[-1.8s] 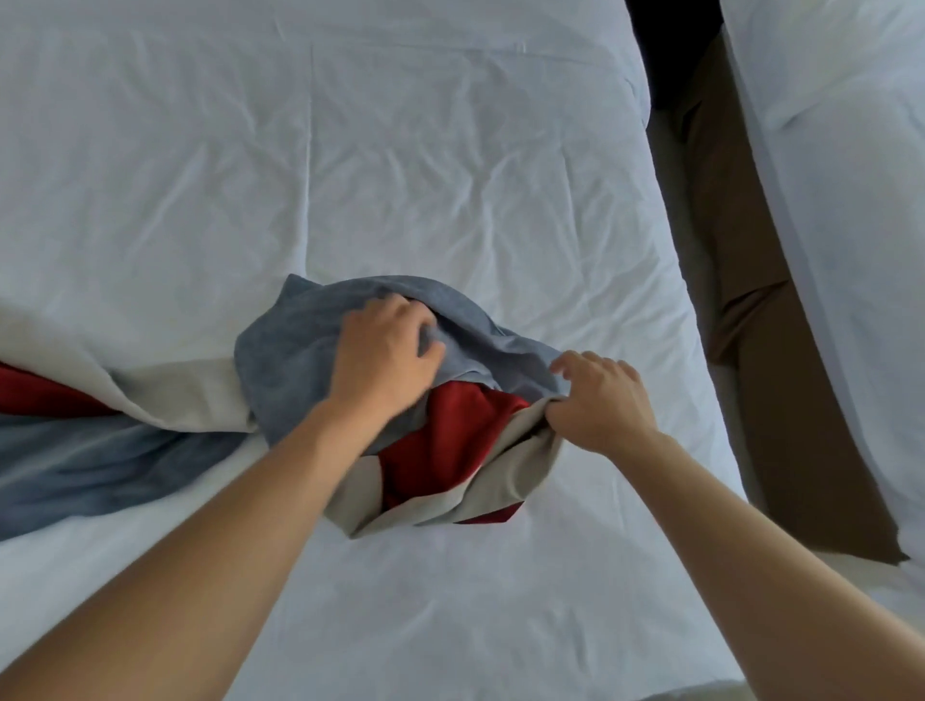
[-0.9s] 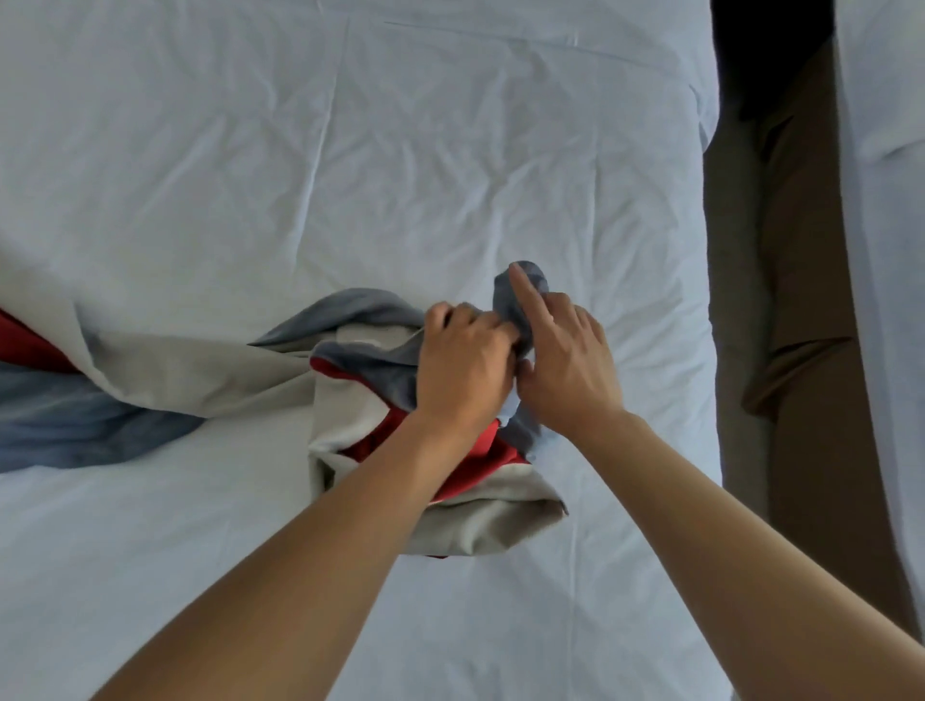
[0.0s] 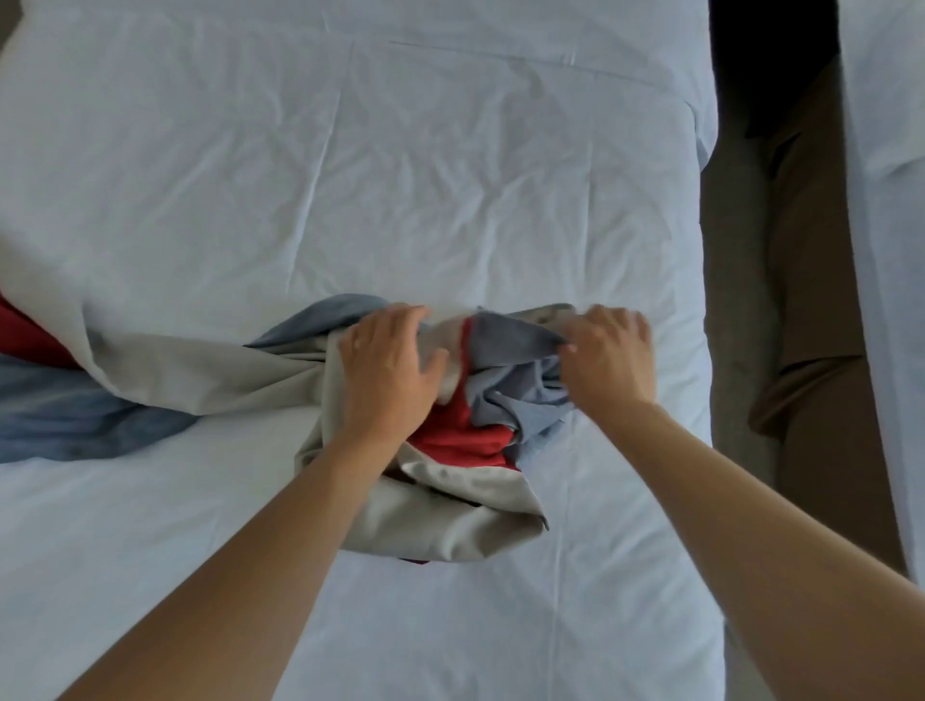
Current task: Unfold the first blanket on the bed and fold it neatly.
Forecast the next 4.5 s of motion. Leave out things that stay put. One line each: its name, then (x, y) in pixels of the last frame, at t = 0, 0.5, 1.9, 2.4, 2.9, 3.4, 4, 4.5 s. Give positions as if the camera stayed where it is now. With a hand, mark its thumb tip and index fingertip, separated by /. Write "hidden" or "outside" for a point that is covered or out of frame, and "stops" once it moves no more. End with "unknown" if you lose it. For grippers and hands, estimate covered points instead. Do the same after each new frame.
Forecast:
blue, red and beige blanket: (318, 383) (333, 386) (339, 382) (343, 385) (330, 378) (294, 373) (323, 331) (381, 320)
left hand: (431, 351)/(415, 323) (452, 357)/(453, 355) (464, 381)/(453, 378) (494, 398)/(482, 408) (455, 321)/(448, 330) (393, 363)/(390, 361) (396, 384)/(375, 348) (416, 223)/(418, 225)
right hand: (589, 352)/(581, 340) (502, 373)/(468, 327) (580, 325)/(580, 313) (551, 350)/(546, 315) (493, 363)/(488, 367) (464, 327)/(451, 301) (524, 257)/(528, 260) (439, 294)/(441, 281)

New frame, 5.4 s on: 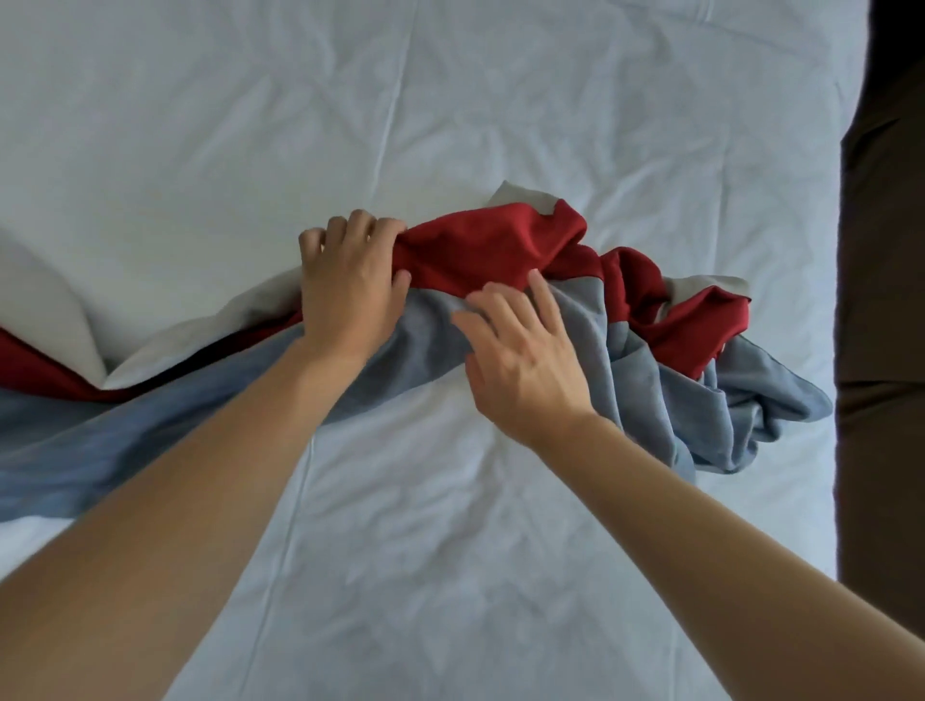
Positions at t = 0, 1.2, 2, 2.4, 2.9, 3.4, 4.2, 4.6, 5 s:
blue, red and beige blanket: (397, 340) (224, 365) (317, 331) (420, 331) (488, 327) (634, 339) (728, 388) (764, 388) (765, 454)
left hand: (394, 278)/(391, 241) (63, 171)/(80, 174) (523, 398)/(531, 379) (695, 407)/(697, 372) (724, 321)/(709, 289) (917, 363)/(900, 353) (904, 445)/(893, 449) (908, 453)/(860, 435) (853, 406)/(834, 398)
right hand: (490, 346)/(474, 323) (253, 291)/(258, 273) (624, 367)/(635, 335) (750, 385)/(753, 343) (748, 344)/(759, 326) outside (901, 571)/(909, 575) (894, 567)/(898, 569) (839, 524)/(838, 533)

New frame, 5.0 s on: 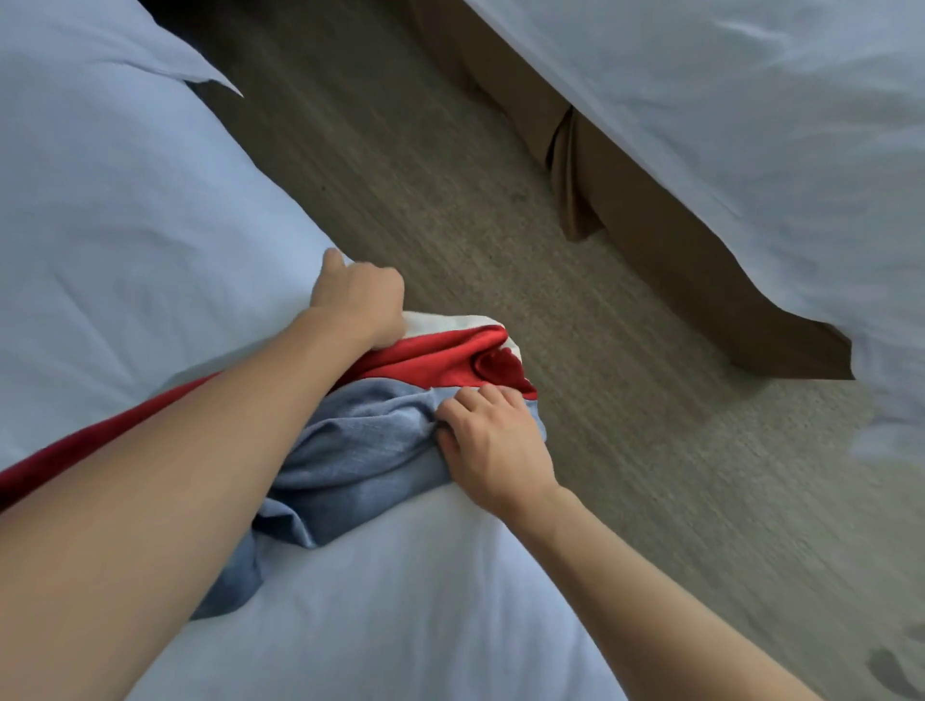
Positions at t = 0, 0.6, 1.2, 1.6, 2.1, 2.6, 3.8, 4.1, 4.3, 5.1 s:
blue, red and beige blanket: (311, 455) (305, 467) (277, 467) (265, 447) (215, 483) (201, 490) (21, 600) outside outside outside
left hand: (388, 297)/(378, 301) (389, 311)/(377, 312) (332, 290)/(348, 289) (245, 228)/(236, 218) (262, 280)/(236, 266) (243, 283)/(234, 277) outside outside outside outside
right hand: (448, 424)/(456, 431) (436, 468)/(450, 441) (456, 457)/(453, 458) (530, 434)/(514, 430) (355, 515)/(364, 498) (415, 493)/(406, 491) (21, 392)/(45, 379) outside outside outside

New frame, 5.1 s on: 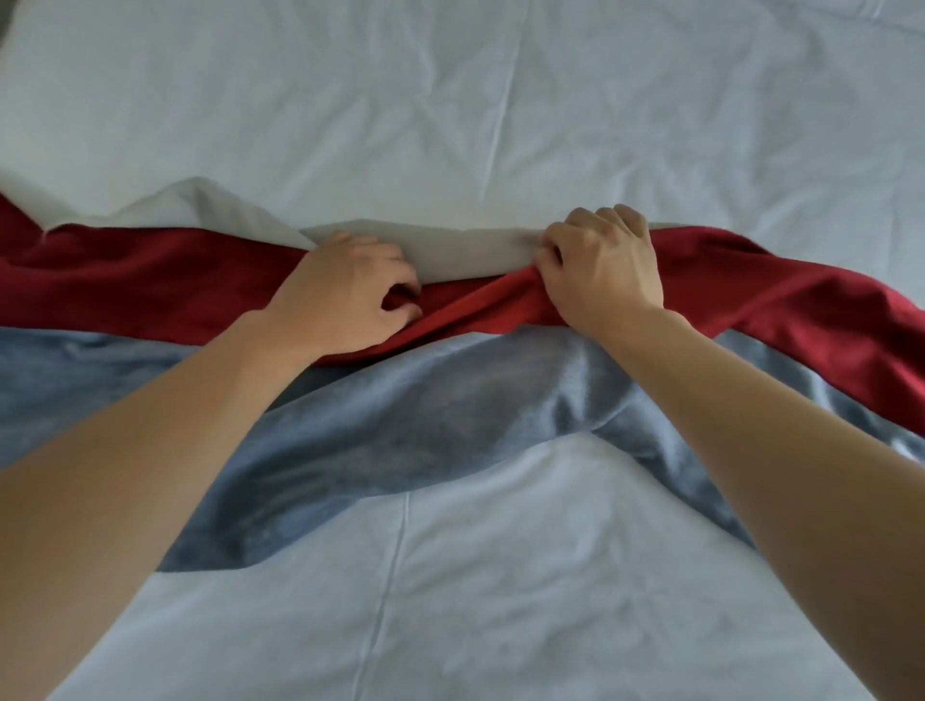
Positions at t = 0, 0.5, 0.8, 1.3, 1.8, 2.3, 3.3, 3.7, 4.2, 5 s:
blue, red and beige blanket: (434, 376) (392, 386) (378, 379) (363, 386) (405, 344) (429, 302) (507, 315) (584, 308) (605, 339) (557, 380)
left hand: (419, 304)/(416, 290) (329, 282)/(338, 273) (334, 286)/(334, 284) (317, 251)/(311, 258) (323, 139)/(331, 145) (401, 149)/(397, 143) (468, 392)/(491, 344) (549, 374)/(571, 327) (595, 382)/(569, 390) (555, 486)/(572, 454)
right hand: (552, 240)/(558, 259) (538, 259)/(538, 263) (480, 258)/(487, 256) (429, 265)/(437, 272) (540, 206)/(545, 208) (526, 168)/(530, 166) (658, 478)/(657, 434) (710, 433)/(701, 394) (725, 428)/(715, 428) (646, 521)/(639, 478)

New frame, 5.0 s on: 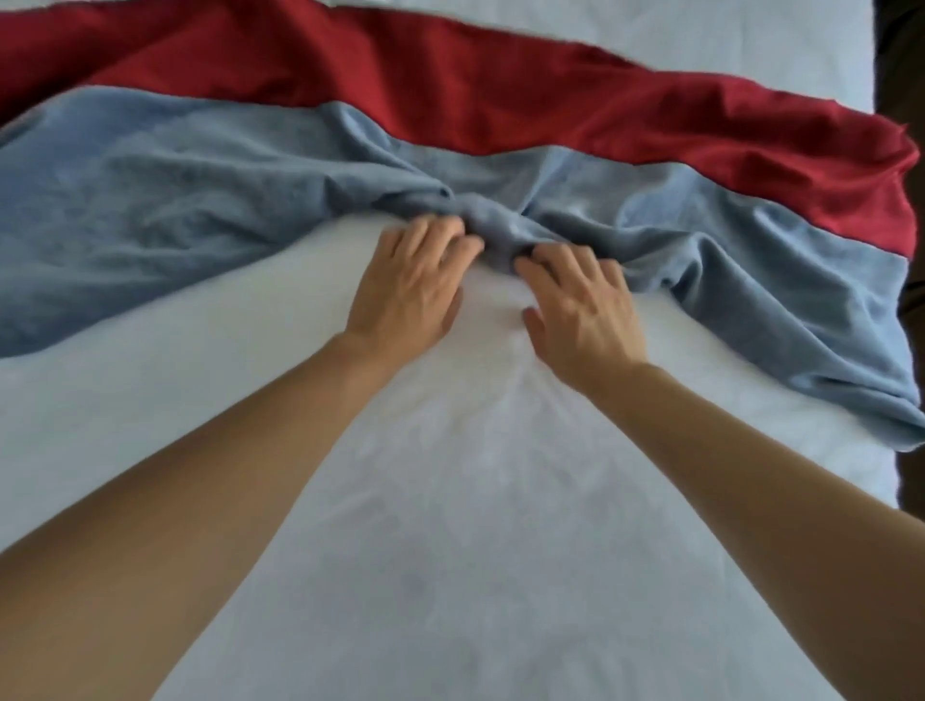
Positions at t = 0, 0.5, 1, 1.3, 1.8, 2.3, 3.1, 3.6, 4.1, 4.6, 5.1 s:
blue, red and beige blanket: (434, 166) (430, 164) (376, 190) (350, 198) (347, 172) (327, 168) (355, 189) (372, 201) (322, 218) (263, 231) (290, 232)
left hand: (450, 283)/(463, 251) (472, 241)/(471, 246) (470, 291)/(474, 294) (416, 332)/(425, 318) (431, 222)/(446, 220) (428, 246)/(437, 247) (442, 266)/(456, 258) (449, 297)/(452, 292) (389, 349)/(382, 337) (347, 320)/(348, 328) (478, 360)/(460, 345)
right hand: (540, 308)/(529, 268) (556, 269)/(547, 272) (522, 363)/(515, 334) (541, 298)/(532, 303) (564, 277)/(549, 275) (491, 290)/(495, 281) (526, 297)/(527, 303) (582, 332)/(586, 340) (483, 363)/(477, 351) (473, 339)/(477, 350) (518, 368)/(511, 358)

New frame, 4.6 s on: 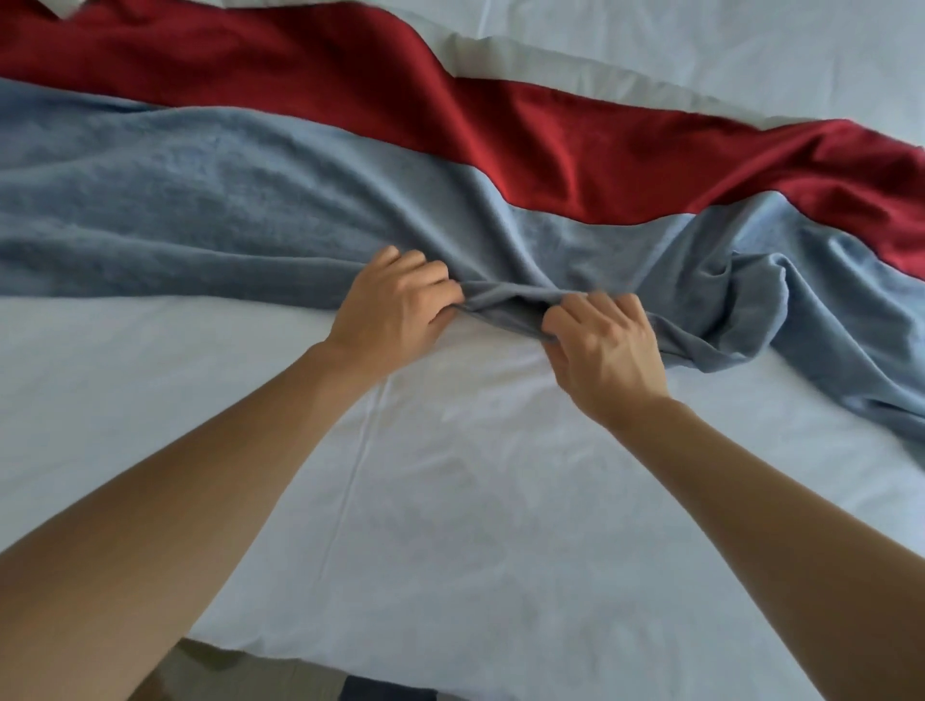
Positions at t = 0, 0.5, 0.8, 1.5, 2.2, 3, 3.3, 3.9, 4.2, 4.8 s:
blue, red and beige blanket: (448, 202) (494, 205) (651, 227) (923, 304) (707, 255) (257, 77) (257, 77) (42, 47) (15, 62) (8, 60)
left hand: (449, 294)/(446, 302) (570, 343)/(554, 328) (758, 381)/(761, 353) (909, 432)/(909, 441) (785, 462)/(783, 463) (315, 262)/(310, 255) (134, 131)/(126, 116) outside outside outside
right hand: (561, 325)/(563, 335) (607, 354)/(598, 345) (819, 386)/(830, 342) outside (838, 465)/(830, 464) (415, 297)/(407, 266) (289, 165)/(275, 137) (103, 30)/(104, 31) (130, 54)/(130, 57) outside

